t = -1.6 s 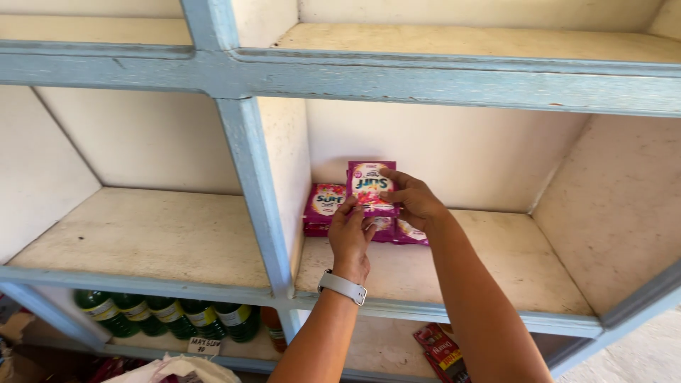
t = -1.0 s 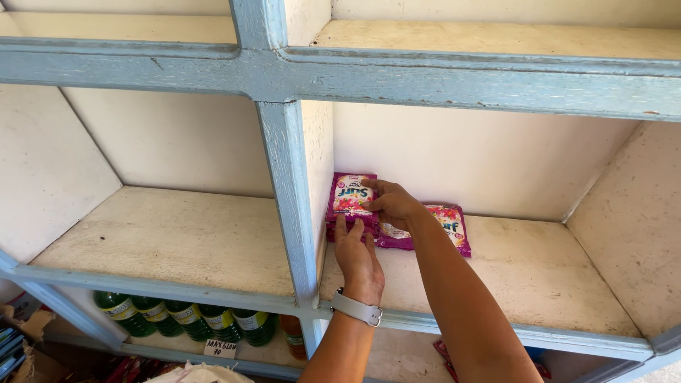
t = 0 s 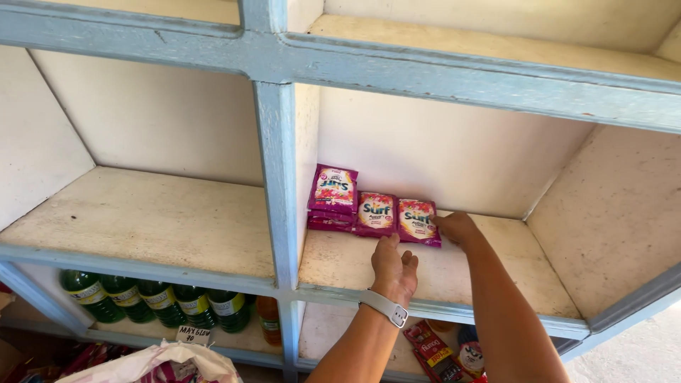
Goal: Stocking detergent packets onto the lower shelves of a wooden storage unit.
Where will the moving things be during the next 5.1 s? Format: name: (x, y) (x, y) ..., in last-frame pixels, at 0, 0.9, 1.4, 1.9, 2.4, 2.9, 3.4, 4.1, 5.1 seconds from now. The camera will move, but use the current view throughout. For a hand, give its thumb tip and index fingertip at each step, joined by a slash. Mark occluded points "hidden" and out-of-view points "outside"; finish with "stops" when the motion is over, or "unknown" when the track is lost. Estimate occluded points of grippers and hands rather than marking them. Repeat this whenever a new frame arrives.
purple Surf detergent packet: (418, 221) (427, 218) (394, 192) (330, 186) (333, 181) (329, 179) (329, 179) hidden hidden
purple Surf detergent packet: (377, 213) (377, 213) (377, 213) (377, 213) (377, 213) (377, 213) (373, 214) (347, 162) (335, 174)
left hand: (395, 234)/(393, 234) (436, 231)/(424, 221) (405, 221)/(384, 200) (340, 204)/(326, 193) (322, 208)/(334, 195) (349, 218)/(355, 218) (373, 230)/(372, 231) (374, 191)/(366, 173) (340, 196)/(337, 182)
right hand: (431, 219)/(444, 230) (427, 221)/(431, 201) (400, 200)/(404, 175) (342, 191)/(349, 168) (322, 188)/(321, 171) (382, 204)/(400, 205) (381, 207)/(394, 201) (364, 169)/(378, 147) (345, 166)/(349, 145)

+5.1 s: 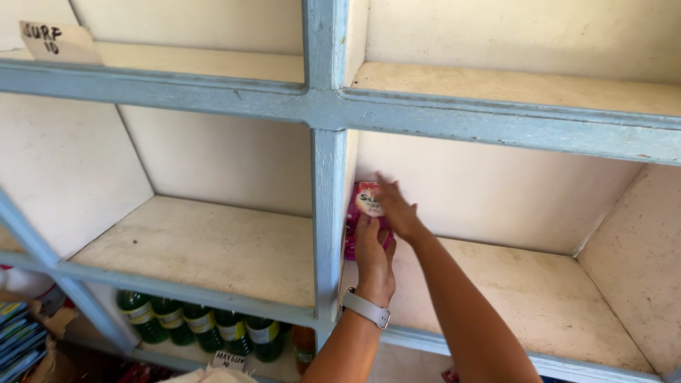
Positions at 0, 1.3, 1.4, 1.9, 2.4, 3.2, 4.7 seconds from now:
left hand: (373, 223)/(369, 210) outside outside outside outside outside outside
right hand: (376, 196)/(380, 177) (452, 316)/(449, 297) (419, 369)/(413, 350) outside outside outside outside

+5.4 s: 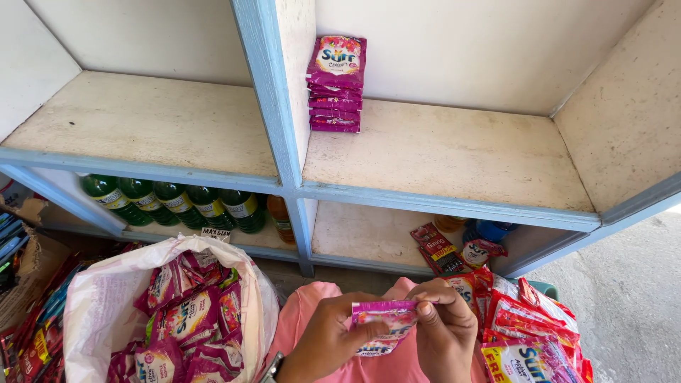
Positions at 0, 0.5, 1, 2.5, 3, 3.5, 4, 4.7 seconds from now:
strip of purple Surf sachets: (381, 324) (401, 322) (400, 338) (353, 341) (363, 345) (364, 341) (382, 295) (347, 55)
left hand: (385, 324)/(385, 304) (400, 357)/(418, 343) (385, 351)/(387, 335) (346, 347)/(339, 329) (354, 342)/(343, 310) (365, 353)/(354, 313) (378, 312)/(367, 254) (336, 89)/(331, 78)
right hand: (418, 304)/(420, 299) (415, 336)/(404, 335) (414, 326)/(398, 314) (363, 366)/(363, 339) (379, 351)/(378, 322) (375, 358)/(373, 325) (395, 321)/(390, 272) (360, 65)/(361, 38)

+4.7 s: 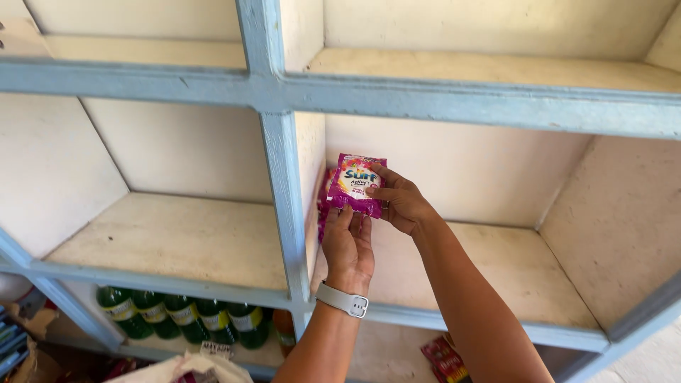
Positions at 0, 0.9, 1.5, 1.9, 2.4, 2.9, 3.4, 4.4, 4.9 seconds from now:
strip of purple Surf sachets: (358, 184) (342, 174) (343, 181) (343, 179) (342, 182) (349, 180) stops
left hand: (349, 209)/(344, 199) (343, 204)/(332, 191) (343, 209)/(336, 192) (344, 210)/(339, 193) (348, 220)/(340, 207) outside/(259, 372) outside (428, 354)/(447, 361) outside
right hand: (368, 190)/(368, 167) (340, 166)/(338, 150) (337, 180)/(337, 162) (341, 179)/(339, 160) (361, 188)/(359, 173) (401, 315)/(377, 291) outside outside outside

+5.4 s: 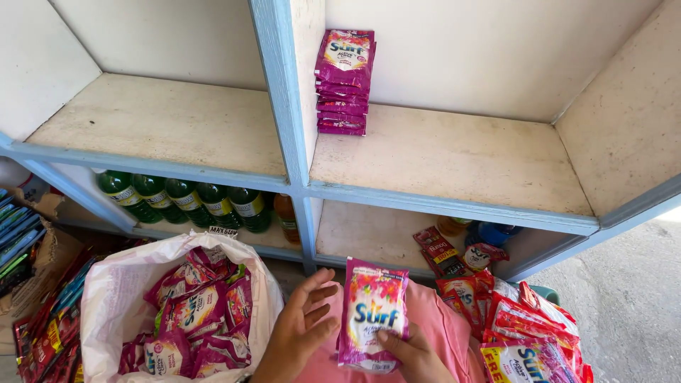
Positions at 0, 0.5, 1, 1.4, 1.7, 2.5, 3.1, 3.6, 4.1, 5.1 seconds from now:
strip of purple Surf sachets: (373, 316) (387, 320) (369, 324) (371, 311) (373, 296) (391, 340) (376, 348) (367, 344) (357, 351) (354, 46)
left hand: (338, 329)/(335, 281) (393, 335)/(391, 290) (357, 276)/(374, 274) (368, 280)/(376, 274) (380, 269)/(376, 233) outside/(391, 370) (380, 358)/(383, 322) (362, 343)/(339, 312) (356, 374)/(355, 330) (344, 81)/(324, 61)
right hand: (381, 334)/(370, 322) (388, 347)/(381, 323) (383, 345)/(372, 329) (384, 357)/(372, 344) (387, 366)/(358, 356) (398, 358)/(382, 334) (389, 375)/(387, 333) (385, 344)/(383, 329) (379, 371)/(369, 344) (366, 55)/(369, 22)

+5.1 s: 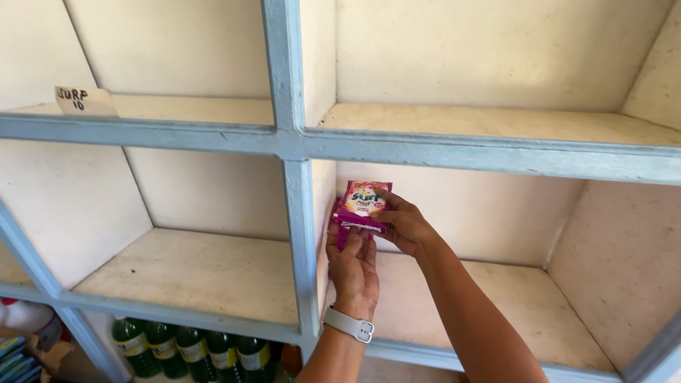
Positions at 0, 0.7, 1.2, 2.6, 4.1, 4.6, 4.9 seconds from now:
strip of purple Surf sachets: (363, 205) (350, 206) stops
left hand: (355, 235)/(340, 219) (355, 231)/(345, 215) (357, 233)/(345, 213) (381, 363)/(389, 338) outside outside outside
right hand: (372, 215)/(374, 190) (351, 205)/(353, 185) (356, 197)/(351, 183) (410, 240)/(403, 222) unknown

